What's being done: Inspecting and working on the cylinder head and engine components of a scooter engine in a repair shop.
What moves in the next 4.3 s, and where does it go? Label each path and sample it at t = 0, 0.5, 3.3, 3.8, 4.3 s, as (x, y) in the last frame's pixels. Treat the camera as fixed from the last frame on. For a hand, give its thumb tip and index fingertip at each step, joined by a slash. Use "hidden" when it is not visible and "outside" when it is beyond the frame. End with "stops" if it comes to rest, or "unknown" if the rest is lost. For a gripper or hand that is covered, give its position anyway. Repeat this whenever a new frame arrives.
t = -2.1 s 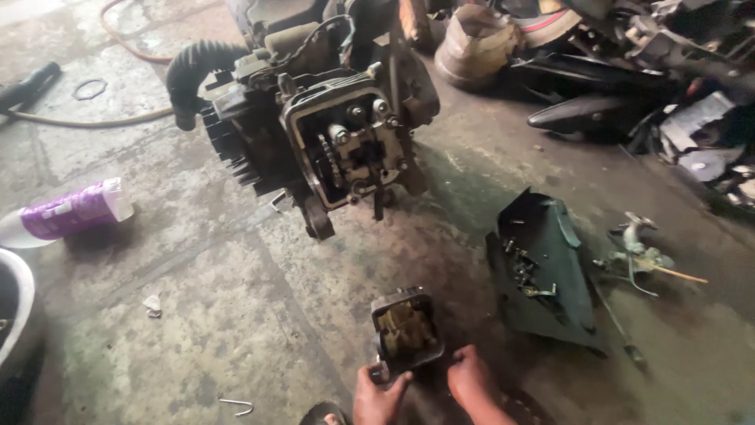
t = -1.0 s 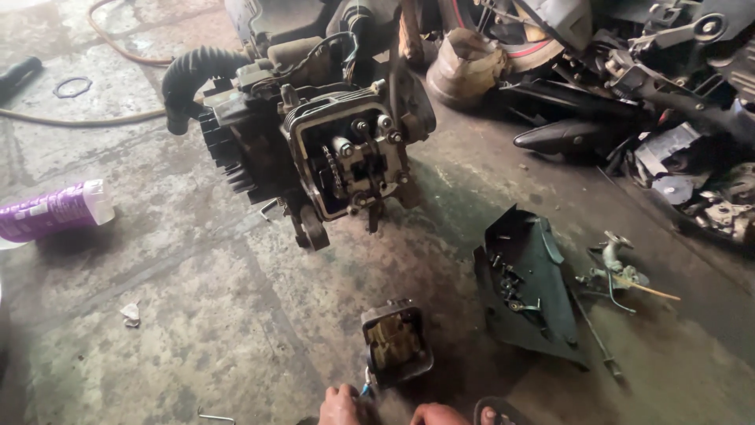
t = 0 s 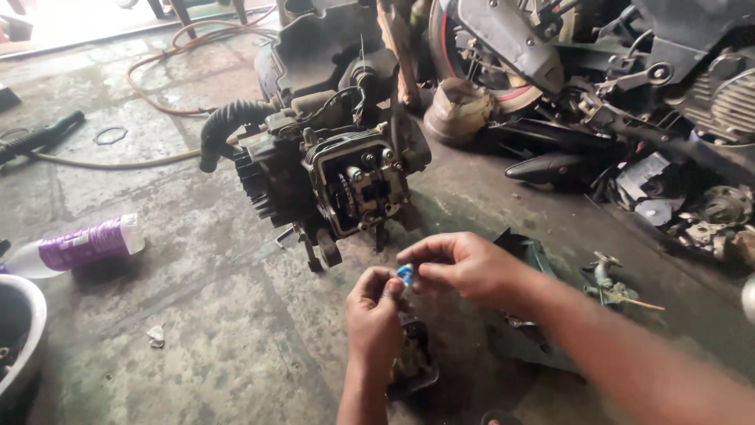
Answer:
small blue sealant tube: (405, 275) (451, 281) (295, 205) (336, 192) (291, 310)
left hand: (399, 279)/(402, 283) (440, 282)/(443, 287) (268, 215)/(276, 210) (319, 211)/(319, 203) (303, 250)/(320, 252)
right hand: (420, 270)/(402, 259) (474, 284)/(456, 269) unknown

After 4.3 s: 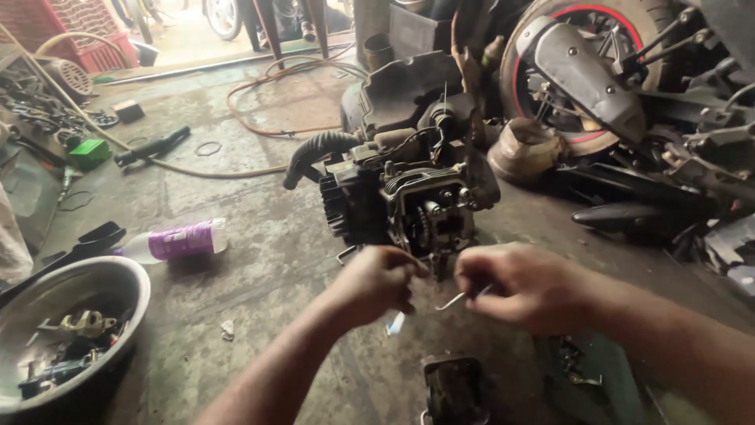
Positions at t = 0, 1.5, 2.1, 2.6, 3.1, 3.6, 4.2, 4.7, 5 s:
small blue sealant tube: (396, 322) hidden (458, 278) (464, 275) (475, 274) (455, 271) (467, 289) (471, 302) (466, 303)
bent metal wire hook: (453, 301) (540, 324) (474, 260) (489, 239) (488, 244) (487, 249) (479, 283) (482, 302) (483, 302)
left hand: (413, 267)/(426, 271) (417, 423)/(417, 421) (445, 271)/(445, 268) (449, 263)/(447, 265) (469, 277)/(464, 276) (455, 278)/(458, 277) (463, 283)/(463, 304) (468, 301)/(458, 321) (465, 303)/(444, 320)
right hand: (475, 308)/(474, 295) (562, 329)/(551, 329) (496, 284)/(480, 272) (504, 275)/(494, 256) (490, 288)/(487, 264) (509, 251)/(504, 250) (499, 284)/(493, 281) (495, 305)/(484, 302) (507, 317)/(477, 301)

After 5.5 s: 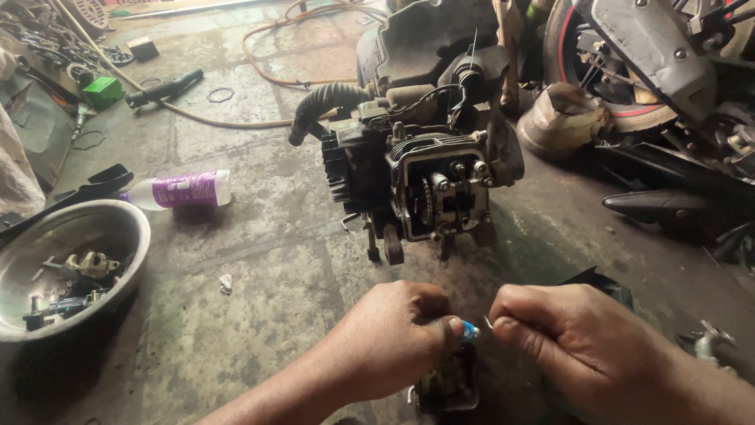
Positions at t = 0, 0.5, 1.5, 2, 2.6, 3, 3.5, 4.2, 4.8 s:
small blue sealant tube: (470, 331) (474, 339) (483, 351) (485, 335) (491, 315) (490, 330) (491, 329) (498, 333) (504, 333)
bent metal wire hook: (488, 322) (487, 343) hidden hidden (501, 318) (526, 298) (529, 275) (515, 284) (510, 287)
left hand: (461, 326)/(439, 343) (465, 337)/(448, 344) (471, 361)/(470, 361) (470, 393)/(459, 353) (459, 349)/(466, 330) (478, 345)/(479, 335) (472, 344)/(474, 336) (475, 345)/(469, 338) (465, 348)/(475, 338)
right hand: (509, 335)/(508, 341) (503, 351)/(514, 355) (526, 375)/(517, 357) (500, 327)/(500, 331) (505, 299)/(517, 325) (556, 298)/(552, 312) (505, 339)/(496, 321) (515, 329)/(498, 336) (510, 323)/(495, 339)

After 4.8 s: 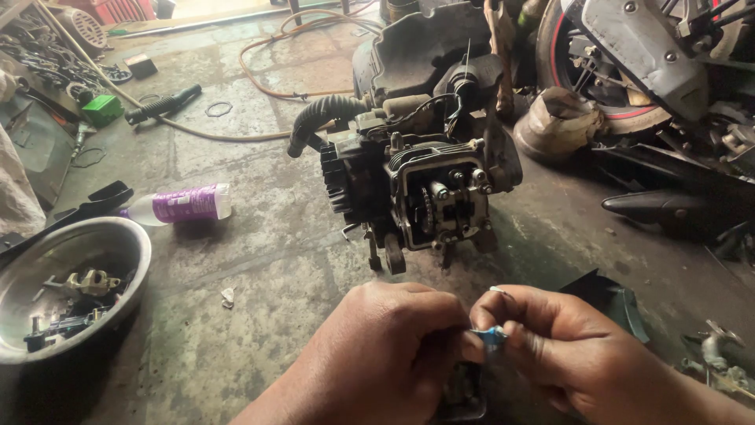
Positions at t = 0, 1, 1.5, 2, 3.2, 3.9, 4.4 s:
small blue sealant tube: (491, 336) (478, 335) (448, 334) (479, 368) (457, 327) (468, 350) (463, 351)
left hand: (451, 352)/(461, 342) (461, 347)/(449, 349) (430, 338)/(423, 350) (455, 374)/(449, 370) (446, 325)/(437, 346) (458, 342)/(443, 372) (449, 336)/(429, 363)
right hand: (498, 327)/(484, 342) (506, 322)/(479, 341) (477, 378)/(456, 345) (493, 352)/(476, 365) (489, 353)/(456, 316) (480, 360)/(481, 339) (489, 356)/(466, 358)

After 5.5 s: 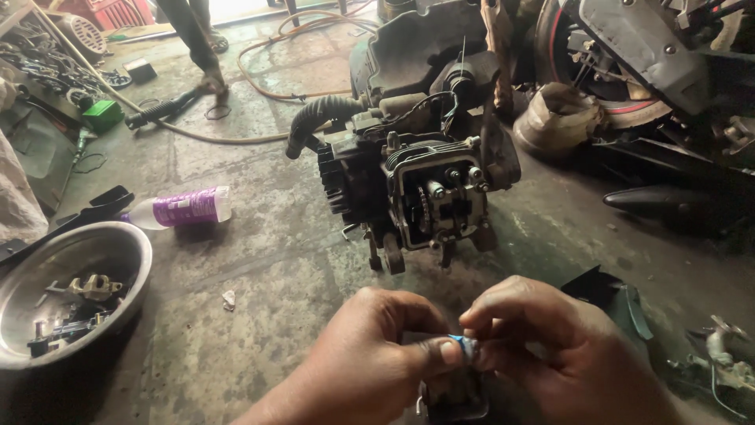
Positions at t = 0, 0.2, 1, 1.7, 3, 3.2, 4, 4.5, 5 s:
small blue sealant tube: (462, 346) (459, 348) (464, 355) (462, 350) (481, 355) (485, 353) (411, 326) (406, 323) (403, 330)
metal valve cover: (454, 394) (454, 394) (454, 394) (454, 394) hidden hidden (445, 404) (435, 406) (434, 412)
left hand: (461, 351)/(460, 356) (457, 353)/(456, 355) (449, 355)/(454, 355) (455, 341)/(455, 369) (472, 345)/(477, 361) (474, 342)/(481, 358) (402, 328)/(394, 326) (400, 325)/(386, 325) (395, 331)/(383, 329)
right hand: (479, 361)/(475, 325) (474, 363)/(458, 321) (479, 362)/(472, 331) (486, 356)/(475, 331) (503, 354)/(544, 313) (504, 358)/(544, 337) outside/(474, 403) (464, 395)/(432, 366) (457, 390)/(433, 376)

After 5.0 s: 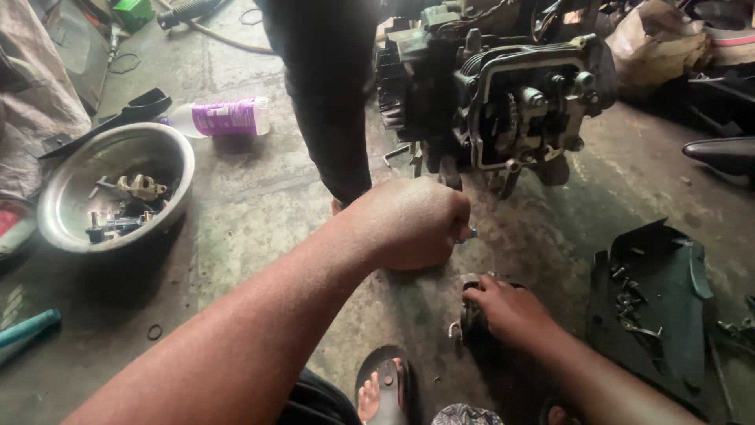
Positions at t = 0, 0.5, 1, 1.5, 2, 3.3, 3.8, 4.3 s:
small blue sealant tube: (470, 234) (464, 235) (466, 225) (461, 216) (461, 215) (501, 229) (504, 214) (502, 221)
metal valve cover: (486, 319) (485, 316) (493, 315) (496, 317) (500, 318) (514, 318) stops
left hand: (462, 233)/(447, 232) (464, 232)/(447, 232) (466, 222)/(448, 225) (463, 212)/(449, 213) (460, 210)/(452, 210) (488, 236)/(489, 235) (495, 222)/(492, 224) (489, 223)/(484, 227)
right hand: (491, 312)/(467, 297) (489, 313)/(468, 298) (483, 318)/(471, 303) (483, 341)/(465, 317) (486, 354)/(463, 320) unknown

